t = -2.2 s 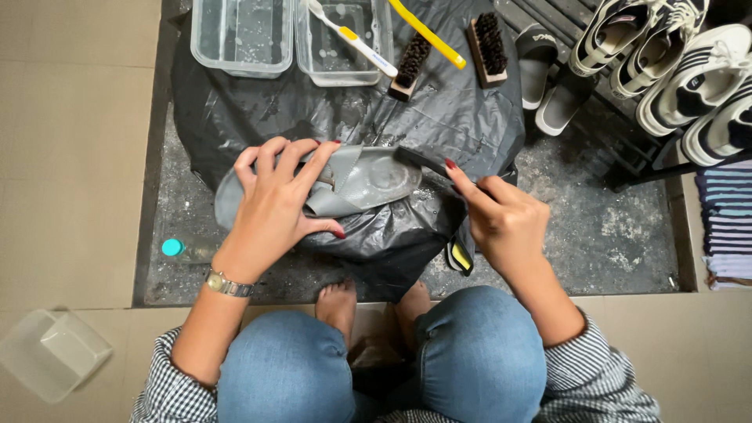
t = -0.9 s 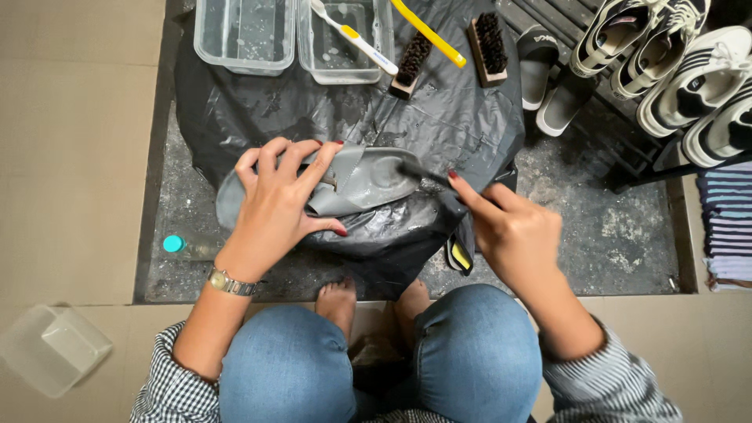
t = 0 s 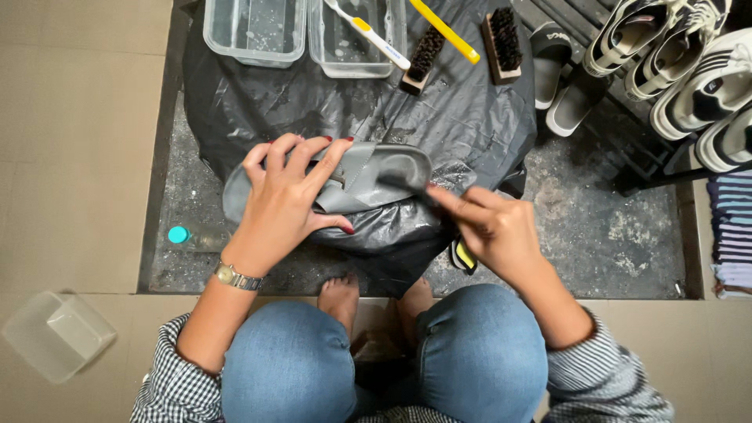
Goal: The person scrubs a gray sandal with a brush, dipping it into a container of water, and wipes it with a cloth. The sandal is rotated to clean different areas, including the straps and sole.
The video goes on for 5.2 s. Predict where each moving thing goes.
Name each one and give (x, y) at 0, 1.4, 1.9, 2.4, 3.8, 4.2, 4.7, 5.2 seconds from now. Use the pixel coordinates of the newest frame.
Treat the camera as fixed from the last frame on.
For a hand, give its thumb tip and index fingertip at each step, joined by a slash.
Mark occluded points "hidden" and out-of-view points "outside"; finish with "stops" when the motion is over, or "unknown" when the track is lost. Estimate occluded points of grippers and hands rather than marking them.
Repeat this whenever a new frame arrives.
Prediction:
black long-handled brush: (437, 196) (466, 57) (386, 37) (387, 41) (461, 169) (502, 166) (442, 173) (449, 180)
left hand: (350, 234)/(345, 142) (353, 226)/(335, 131) (352, 220)/(329, 129) (352, 218)/(336, 127) (351, 227)/(328, 193) stops
right hand: (461, 207)/(433, 188) (482, 80)/(462, 38) (386, 44)/(371, 24) (392, 49)/(373, 26) (482, 188)/(448, 168) (520, 188)/(491, 152) (461, 191)/(425, 165) (461, 194)/(431, 181)

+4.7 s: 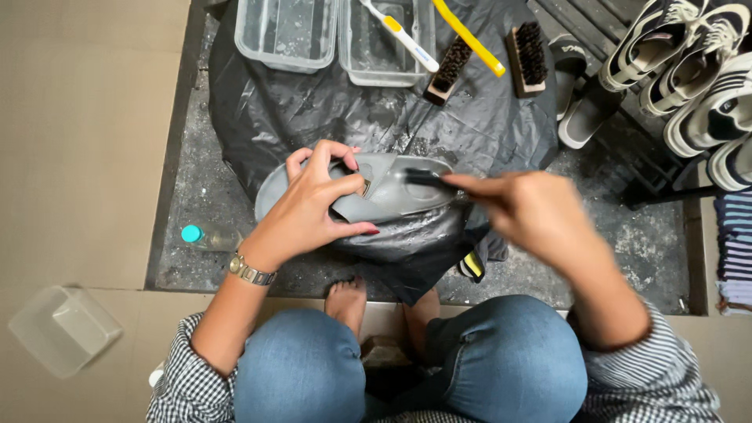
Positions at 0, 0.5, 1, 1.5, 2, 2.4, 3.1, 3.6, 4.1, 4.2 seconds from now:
black long-handled brush: (465, 186) (475, 192) (482, 199) (461, 185) (454, 168) (472, 165) (484, 193) (537, 146) (457, 218) (458, 215)
right hand: (484, 204)/(449, 176) (487, 208)/(456, 193) (506, 210)/(476, 198) (475, 199)/(447, 187) (465, 187)/(438, 168) (484, 181)/(460, 164) (503, 203)/(471, 187) (551, 176)/(532, 138) (472, 226)/(442, 211) (471, 222)/(441, 215)

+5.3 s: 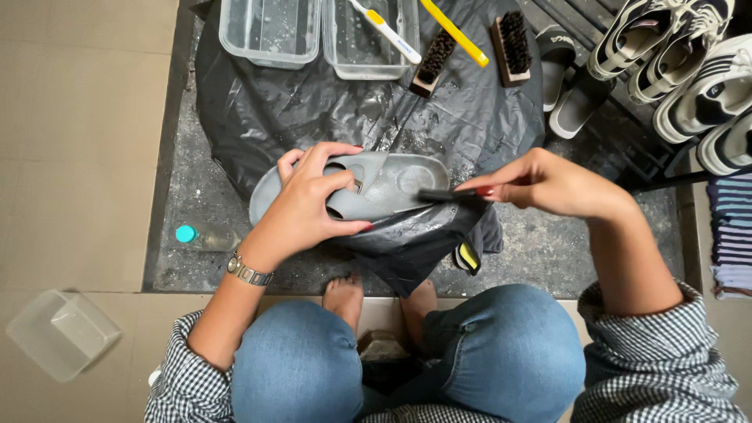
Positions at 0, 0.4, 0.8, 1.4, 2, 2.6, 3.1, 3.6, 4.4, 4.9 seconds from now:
gray sandal: (349, 188) (350, 186) (351, 185) (351, 185) (353, 186) (371, 183) (383, 198) (370, 196) (356, 187) (356, 187)
black long-handled brush: (479, 194) (510, 188) (462, 213) (489, 206) (505, 180) (482, 135) stops
gray and yellow cloth: (478, 242) (478, 242) (478, 242) (478, 242) (478, 242) (478, 242) (480, 233) (551, 240) (424, 192) (408, 194)
left hand: (369, 230)/(348, 200) (370, 227)/(348, 198) (368, 228)/(349, 193) (368, 227)/(347, 195) (369, 230)/(348, 196) (380, 225)/(352, 201) (387, 227)/(366, 221) (367, 210)/(367, 219) (375, 223)/(358, 196) (376, 222)/(340, 162)
right hand: (491, 197)/(461, 190) (527, 199)/(493, 184) (472, 219)/(443, 203) (494, 214)/(472, 193) (505, 193)/(494, 162) (597, 176)/(597, 158) (475, 245)/(496, 227) (549, 259)/(562, 244) (443, 223)/(395, 199) (390, 208)/(353, 202)

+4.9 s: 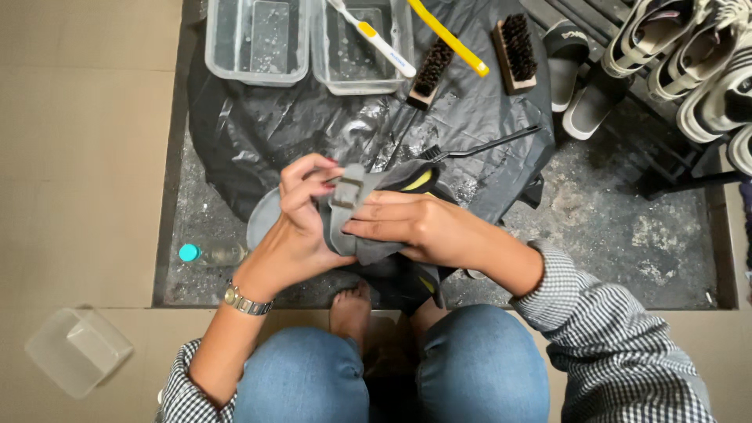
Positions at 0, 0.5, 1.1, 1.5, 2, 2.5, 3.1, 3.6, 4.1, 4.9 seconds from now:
gray and yellow cloth: (402, 217) (457, 214) (460, 197) (452, 195) (595, 253) (481, 276) stops
left hand: (370, 246)/(327, 188) (374, 248)/(328, 170) (373, 249)/(332, 183) (371, 246)/(328, 180) (375, 253)/(345, 176) (371, 254)/(365, 177) (372, 254)/(352, 182) (368, 241)/(367, 225) (369, 247)/(361, 224) (372, 248)/(340, 199)
right hand: (385, 231)/(344, 227) (444, 220)/(417, 207) (481, 212)/(472, 160) (453, 229)/(442, 218) (638, 271)/(634, 238) (441, 231)/(443, 190) (451, 260)/(437, 228) (463, 238)/(455, 215) (461, 260)/(438, 248) (510, 149)/(517, 121)

